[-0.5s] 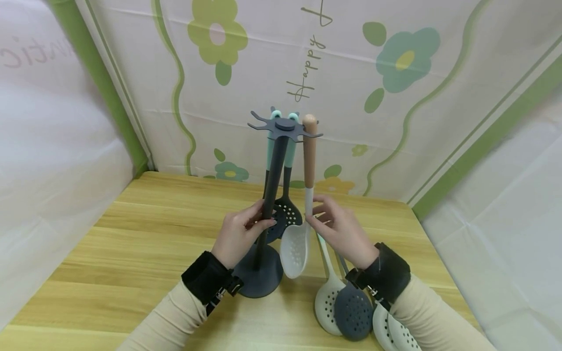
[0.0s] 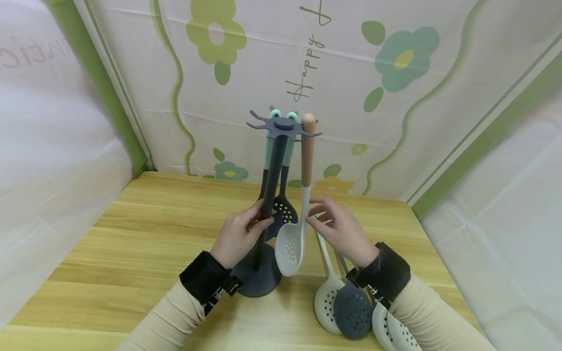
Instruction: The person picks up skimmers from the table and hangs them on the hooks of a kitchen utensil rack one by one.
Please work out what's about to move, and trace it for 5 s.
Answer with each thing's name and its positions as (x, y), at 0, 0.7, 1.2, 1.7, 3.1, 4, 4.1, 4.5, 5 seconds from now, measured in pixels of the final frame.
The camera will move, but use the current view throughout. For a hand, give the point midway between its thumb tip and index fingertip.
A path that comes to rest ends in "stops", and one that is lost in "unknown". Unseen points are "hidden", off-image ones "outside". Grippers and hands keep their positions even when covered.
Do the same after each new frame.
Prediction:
dark skimmer with mint handle: (343, 267) (343, 267) (343, 267) (346, 268) (346, 258) (341, 250) (341, 250) (342, 242) (346, 233)
right hand: (306, 212) (324, 230) (339, 249) (342, 257) (341, 258) (335, 248) (335, 247) (336, 240) (340, 231)

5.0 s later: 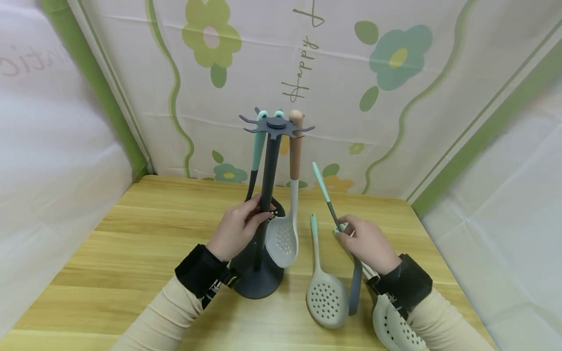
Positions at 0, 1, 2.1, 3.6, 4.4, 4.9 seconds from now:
dark skimmer with mint handle: (341, 231) (341, 214) (325, 198) (317, 195) (306, 198) (299, 195)
right hand: (337, 230) (340, 217) (324, 207) (316, 204) (304, 212) (298, 221)

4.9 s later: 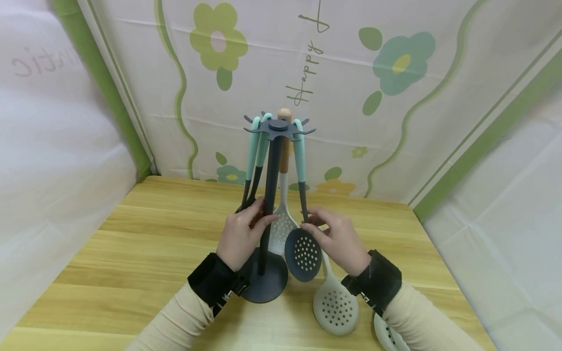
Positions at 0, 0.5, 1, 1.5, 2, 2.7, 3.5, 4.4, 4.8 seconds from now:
dark skimmer with mint handle: (303, 197) (299, 197) (296, 196) (289, 190) stops
left hand: (273, 211) (273, 210) (273, 212) (274, 200) stops
right hand: (301, 223) (296, 224) (296, 222) (301, 228) (317, 226) (327, 245) (328, 256) (326, 267) (330, 267)

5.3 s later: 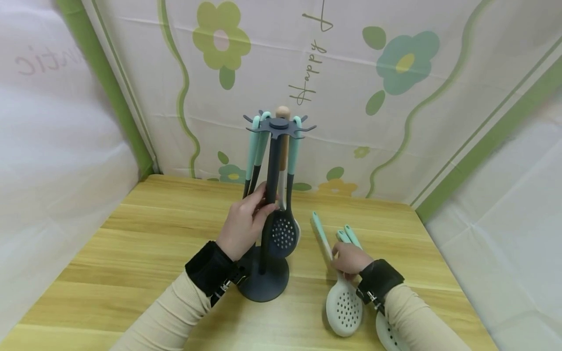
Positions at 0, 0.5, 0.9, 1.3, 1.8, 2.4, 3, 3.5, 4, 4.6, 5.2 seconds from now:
white skimmer with mint handle: (335, 263) (332, 250) (330, 245) (327, 238) (327, 230) (330, 222) (333, 212) (330, 207) (329, 202) (325, 198) (323, 200)
right hand: (333, 264) (330, 253) (329, 249) (326, 242) (325, 233) (328, 226) (329, 218) (325, 217) (326, 215) (322, 211) (320, 212)

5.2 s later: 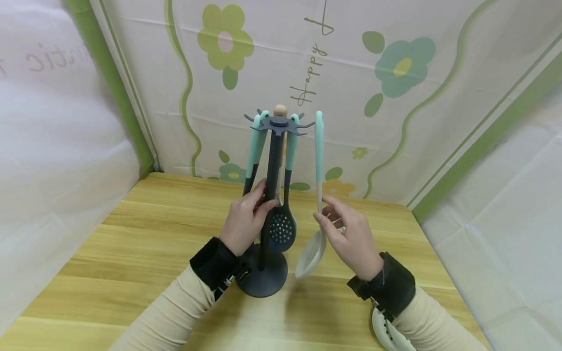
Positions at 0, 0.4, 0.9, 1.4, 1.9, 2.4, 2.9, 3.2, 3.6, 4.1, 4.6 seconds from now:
white skimmer with mint handle: (320, 196) (319, 198) (318, 201) (313, 199) (307, 199) (306, 198) (301, 198) stops
right hand: (317, 209) (317, 211) (317, 212) (313, 212) (304, 214) (303, 215) (297, 214) (296, 214) (296, 214) (296, 218) (299, 224)

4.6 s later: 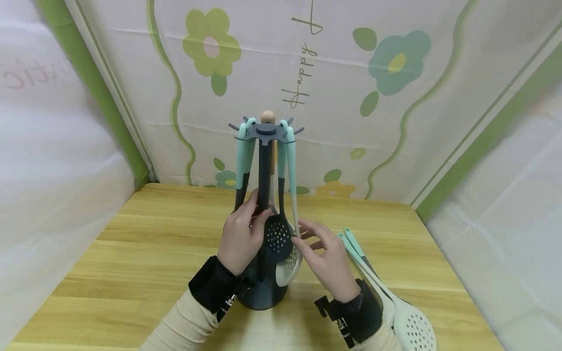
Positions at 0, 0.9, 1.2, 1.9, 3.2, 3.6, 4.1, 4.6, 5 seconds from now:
white skimmer with mint handle: (375, 281) (375, 281) (375, 281) (371, 274) (368, 277) (367, 272) (366, 266) (369, 254) (373, 243)
right hand: (295, 232) (331, 247) (342, 250) (360, 264) (370, 278) (369, 275) (367, 271) (367, 254) (372, 241)

